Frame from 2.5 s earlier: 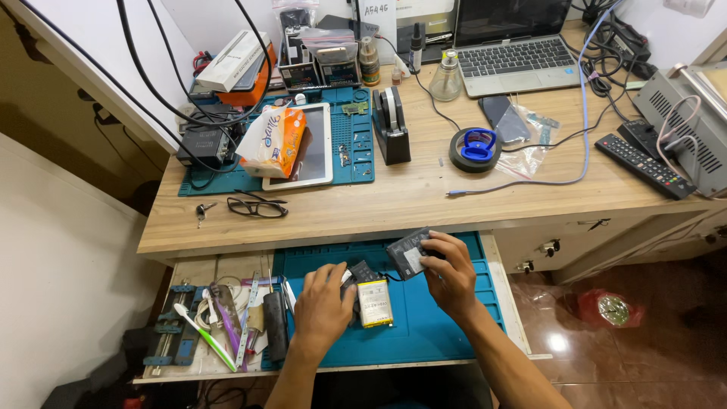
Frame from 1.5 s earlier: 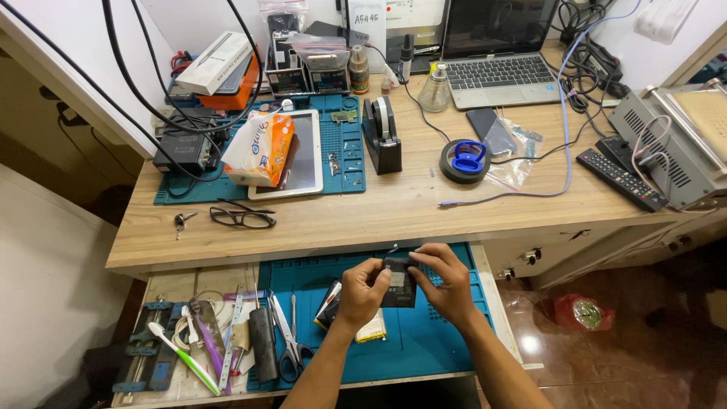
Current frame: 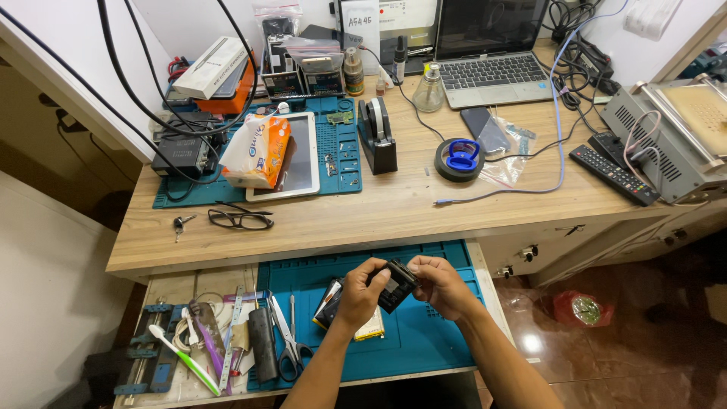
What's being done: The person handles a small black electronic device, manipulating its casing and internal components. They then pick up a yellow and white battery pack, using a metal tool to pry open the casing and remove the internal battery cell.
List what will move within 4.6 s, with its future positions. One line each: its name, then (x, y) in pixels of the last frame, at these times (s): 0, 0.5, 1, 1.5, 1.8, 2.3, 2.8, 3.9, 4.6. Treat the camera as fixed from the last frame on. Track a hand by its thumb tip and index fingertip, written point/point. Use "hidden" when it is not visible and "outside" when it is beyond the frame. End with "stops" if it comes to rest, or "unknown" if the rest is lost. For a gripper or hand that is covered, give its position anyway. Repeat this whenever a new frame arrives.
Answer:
black phone battery: (394, 285) (399, 282) (403, 270) (399, 267) (395, 257) (395, 269) (395, 279) (404, 263) (412, 262)
left hand: (387, 269)/(398, 274) (387, 267)/(387, 260) (409, 285)/(405, 262) (390, 269)/(392, 257) (394, 272)/(391, 259) (394, 269)/(382, 250) (392, 268)/(394, 266) (406, 279)/(402, 262) (406, 277)/(408, 260)
right hand: (410, 267)/(412, 275) (410, 267)/(414, 275) (406, 264)/(404, 273) (410, 266)/(397, 261) (400, 272)/(398, 255) (413, 259)/(405, 267) (413, 263)/(412, 269) (408, 267)/(409, 276) (406, 267)/(407, 273)

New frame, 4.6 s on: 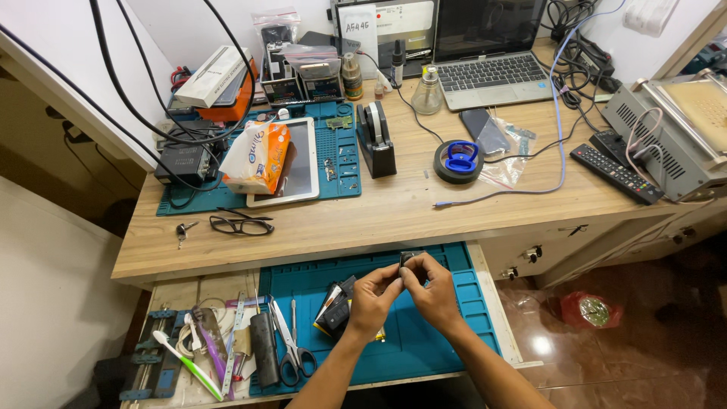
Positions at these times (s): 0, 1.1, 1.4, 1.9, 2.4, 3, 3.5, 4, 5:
black phone battery: (410, 265) (407, 264) (405, 265) (405, 263) (405, 261) (395, 277) (399, 265) (397, 264) (397, 285)
left hand: (404, 280)/(406, 263) (386, 266)/(395, 264) (378, 263)/(387, 262) (381, 266)/(389, 265) (383, 267)/(391, 267) (386, 270)/(393, 271) (375, 264)/(383, 264) (385, 267)/(383, 250) (393, 271)/(397, 261)
right hand: (404, 270)/(406, 276) (391, 281)/(394, 285) (391, 279)/(392, 284) (392, 276)/(393, 277) (393, 275)/(392, 277) (399, 285)/(394, 281) (392, 287)/(394, 281) (409, 270)/(406, 266) (417, 267)/(413, 276)

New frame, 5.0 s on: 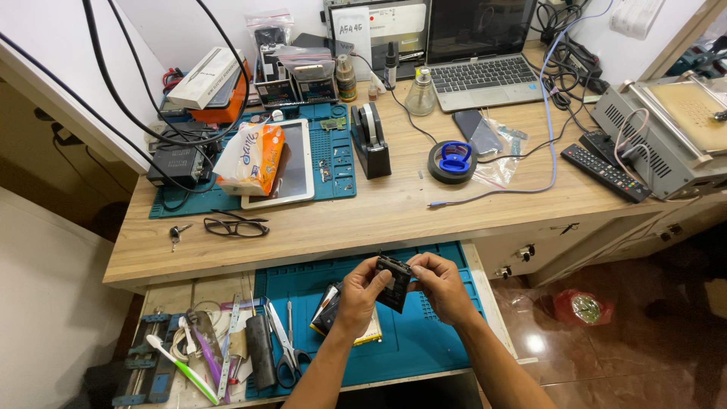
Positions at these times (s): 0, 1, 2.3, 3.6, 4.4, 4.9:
left hand: (389, 270)/(393, 260) (385, 271)/(386, 258) (386, 274)/(391, 256) (392, 282)/(403, 261) (384, 278)/(392, 280) (399, 285)/(397, 271)

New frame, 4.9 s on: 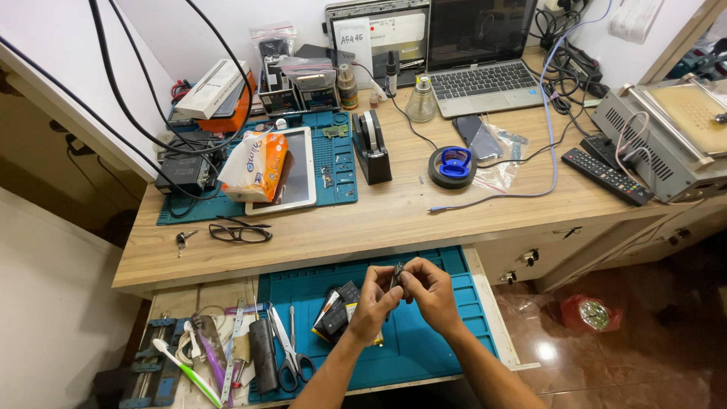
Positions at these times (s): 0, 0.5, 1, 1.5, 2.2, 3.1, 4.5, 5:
black phone battery: (396, 282) (394, 292) (393, 291) (393, 291) (383, 289) (389, 293) (369, 281) (367, 281)
left hand: (399, 289)/(398, 274) (394, 283)/(400, 283) (389, 280)/(403, 283) (383, 276)/(409, 277) (368, 273)/(404, 276) (386, 280)/(400, 282) (354, 269)/(379, 263) (360, 277)/(372, 261)
right hand: (403, 274)/(404, 284) (403, 273)/(405, 283) (407, 273)/(412, 283) (410, 273)/(413, 280) (416, 271)/(415, 280) (402, 271)/(398, 271) (425, 264)/(421, 259) (404, 273)/(401, 260)

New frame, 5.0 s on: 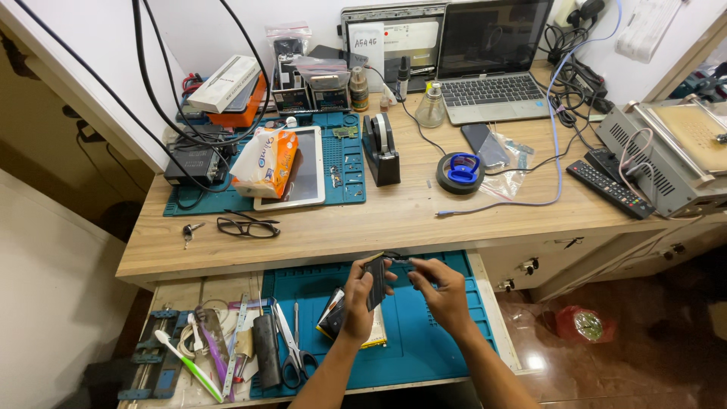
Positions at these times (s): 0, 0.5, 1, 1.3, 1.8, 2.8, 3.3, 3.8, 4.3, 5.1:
black phone battery: (375, 281) (390, 283) (376, 279) (368, 277) (385, 283) (388, 282) (392, 283) (398, 286) stops
left hand: (369, 276)/(380, 261) (389, 284)/(396, 266) (358, 270)/(387, 261) (351, 268)/(381, 259) (405, 293)/(381, 261) (407, 292)/(379, 262) (414, 296)/(385, 265) (422, 303)/(394, 268) stops
right hand: (412, 274)/(409, 261) (404, 266)/(406, 267) (410, 269)/(412, 265) (409, 277)/(417, 284) (403, 292)/(409, 300) (405, 295)/(405, 304) (416, 271)/(407, 280) (416, 279)/(420, 286) (418, 274)/(420, 285) (421, 274)/(418, 285)

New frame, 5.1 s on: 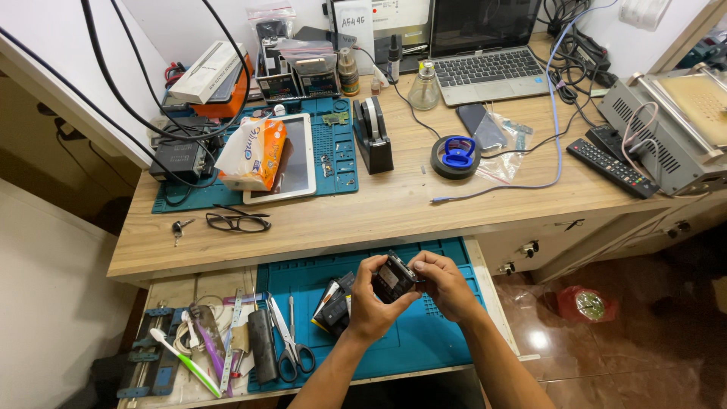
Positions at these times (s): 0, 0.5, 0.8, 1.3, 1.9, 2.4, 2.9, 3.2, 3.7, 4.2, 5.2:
black phone battery: (393, 278) (396, 279) (398, 270) (395, 290) (402, 272) (421, 277) (420, 278) (417, 289) stops
yellow and white battery: (374, 332) (374, 332) (374, 332) (374, 332) (374, 332) (364, 317) (353, 296) (373, 250) (382, 255) (378, 258) (377, 272)
left hand: (418, 294)/(387, 259) (418, 296)/(389, 261) (397, 283)/(401, 260) (381, 268)/(410, 272) (374, 264)/(388, 264) (364, 321)/(355, 295) (359, 291)/(347, 274) (372, 245)/(366, 242) (379, 257)/(379, 251) (380, 262)/(371, 268) (385, 270)/(377, 253)
right hand: (415, 264)/(413, 275) (414, 264)/(410, 273) (417, 259)/(410, 260) (410, 266)/(411, 276) (420, 269)/(418, 264) (435, 291)/(429, 289) (414, 293)/(404, 290) (395, 263)/(393, 251) (405, 255)/(400, 256) (399, 259)/(400, 262) (406, 260)/(403, 258)

